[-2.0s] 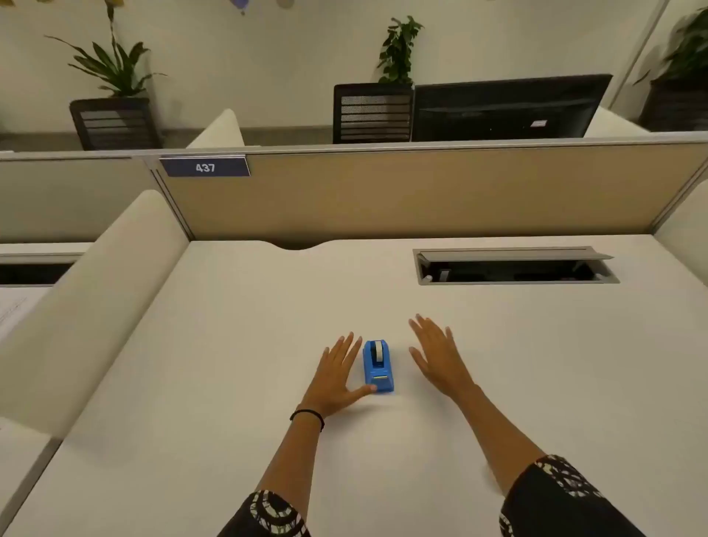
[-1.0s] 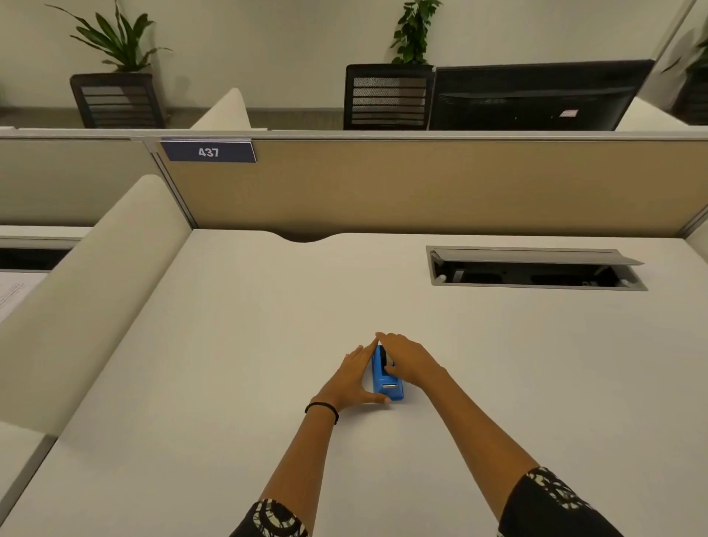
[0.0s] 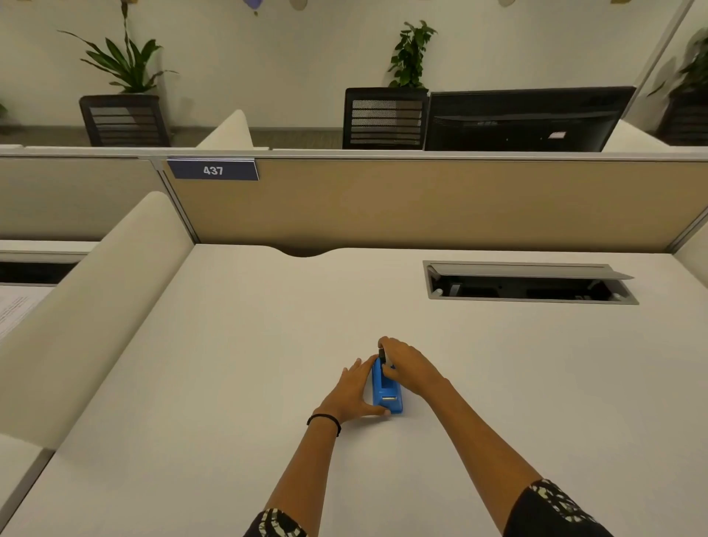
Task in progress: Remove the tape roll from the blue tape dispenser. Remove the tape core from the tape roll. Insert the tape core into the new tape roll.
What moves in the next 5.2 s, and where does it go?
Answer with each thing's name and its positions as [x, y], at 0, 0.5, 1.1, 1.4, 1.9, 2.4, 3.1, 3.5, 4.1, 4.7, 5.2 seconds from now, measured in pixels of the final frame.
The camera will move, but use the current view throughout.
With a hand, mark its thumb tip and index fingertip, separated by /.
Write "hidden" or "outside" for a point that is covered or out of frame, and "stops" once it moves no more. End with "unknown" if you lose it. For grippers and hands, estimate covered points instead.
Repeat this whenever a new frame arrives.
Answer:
small white tape roll: [387, 357] [395, 338] [396, 390] [412, 429] [413, 461] [423, 458] [415, 451] [452, 421] [477, 342] stops
black plastic tape core: [383, 355] [390, 338] [395, 391] [411, 425] [416, 453] [427, 446] [404, 436] [375, 419] [376, 423] [403, 440] [423, 462]
larger clear tape roll: hidden hidden [517, 507] [517, 507] [517, 507] [517, 507] [517, 507] [517, 507] [517, 507] [517, 507] [509, 527]
left hand: [393, 409]/[375, 355] [370, 354]/[369, 343] [392, 378]/[403, 378] [403, 406]/[416, 406] [404, 436]/[416, 437] [419, 438]/[430, 432] [401, 422]/[411, 428] [369, 407]/[381, 415] [370, 410]/[379, 419] [396, 428]/[402, 432] [416, 450]/[421, 448]
right hand: [382, 365]/[384, 354] [385, 348]/[388, 324] [395, 400]/[394, 376] [407, 427]/[402, 405] [415, 454]/[410, 440] [419, 447]/[419, 431] [406, 452]/[411, 420] [446, 425]/[450, 407] [484, 353]/[482, 344] [515, 465]/[508, 456] [497, 533]/[492, 503]

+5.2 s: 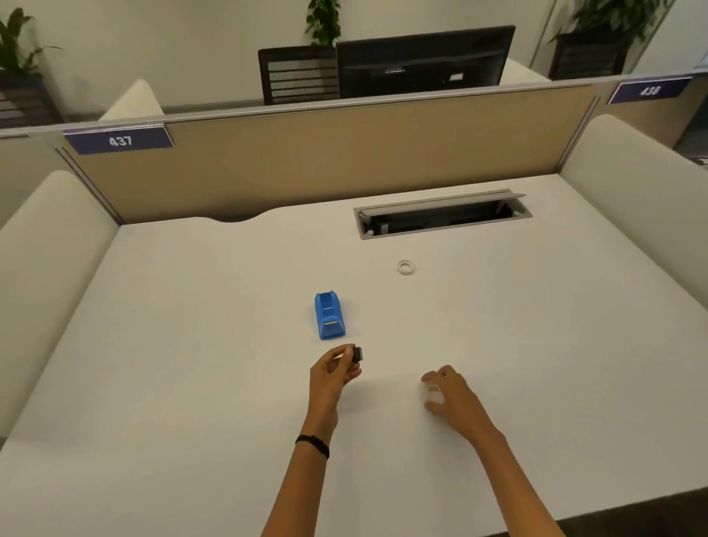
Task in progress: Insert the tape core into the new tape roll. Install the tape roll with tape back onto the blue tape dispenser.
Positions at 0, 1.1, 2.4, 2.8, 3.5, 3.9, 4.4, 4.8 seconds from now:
black plastic tape core: [356, 354] [368, 334] [368, 322] [362, 326] [351, 334] [338, 322] [320, 293] [323, 298]
larger clear tape roll: [435, 394] [377, 333] [364, 324] [367, 321] [357, 334] [343, 322] [326, 293] [327, 298]
left hand: [351, 349]/[355, 346] [366, 332]/[369, 325] [357, 317]/[360, 314] [360, 318]/[362, 314] [349, 325]/[350, 320] [331, 317]/[330, 309] [328, 317]/[307, 292] [340, 321]/[316, 291]
right hand: [426, 401]/[422, 381] [370, 343]/[370, 316] [358, 331]/[358, 304] [360, 330]/[361, 303] [349, 346]/[348, 314] [335, 333]/[336, 308] [320, 305]/[319, 284] [325, 306]/[322, 285]

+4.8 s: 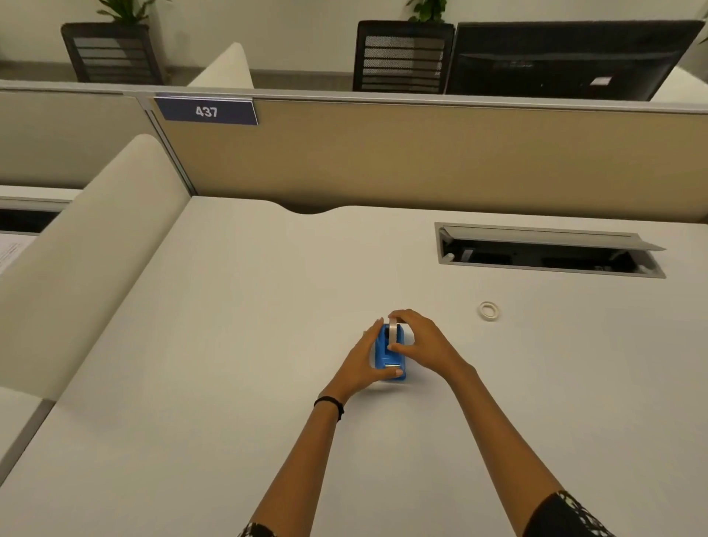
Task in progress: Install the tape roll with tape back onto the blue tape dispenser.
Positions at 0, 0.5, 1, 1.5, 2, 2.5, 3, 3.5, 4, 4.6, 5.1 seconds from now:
right hand: [390, 344]/[389, 317] [389, 346]/[390, 319] [390, 345]/[391, 319] [390, 345]/[391, 321] [389, 347]/[390, 323] [392, 340]/[393, 318] [392, 333]/[391, 326] [392, 337]/[392, 331] [391, 337]/[394, 328] [393, 328]/[392, 326] [392, 324]/[393, 324]

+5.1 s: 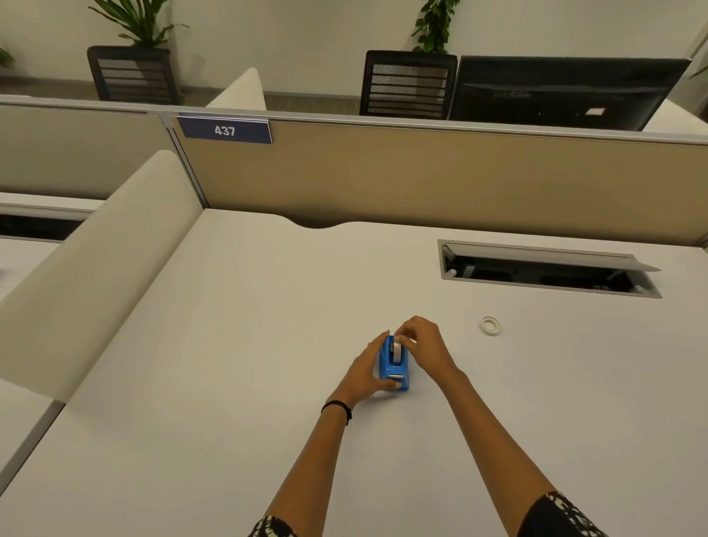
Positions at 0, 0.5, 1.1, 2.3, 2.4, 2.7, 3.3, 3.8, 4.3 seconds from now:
black plastic tape core: [393, 350] [393, 350] [393, 350] [399, 330] [401, 330] [403, 343] [399, 360] [401, 351] hidden
larger clear tape roll: [397, 350] [398, 351] [398, 349] [403, 333] [405, 332] [406, 345] [401, 360] [397, 349] [400, 349]
left hand: [403, 381]/[386, 333] [402, 382]/[385, 334] [403, 382]/[386, 334] [403, 383]/[384, 334] [405, 380]/[385, 333] [376, 342]/[374, 330] [396, 351]/[398, 353] [398, 347]/[389, 345] [407, 353]/[402, 345]
right hand: [396, 335]/[397, 335] [400, 341]/[399, 339] [397, 331]/[398, 331] [395, 344]/[395, 320] [395, 343]/[400, 318] [396, 359]/[401, 330] [396, 357]/[394, 344] [407, 345]/[408, 337] [400, 343]/[404, 334]

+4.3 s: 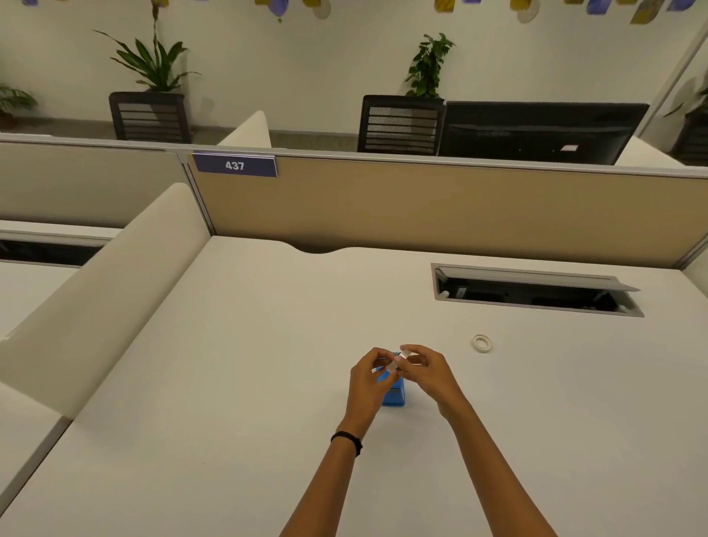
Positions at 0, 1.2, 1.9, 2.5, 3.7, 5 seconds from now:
left hand: [402, 365]/[397, 358] [401, 394]/[386, 351] stops
right hand: [395, 357]/[399, 348] [387, 367]/[385, 350] [385, 368]/[385, 351] [391, 355]/[390, 355] [396, 358]/[397, 355] [390, 385]/[393, 374]

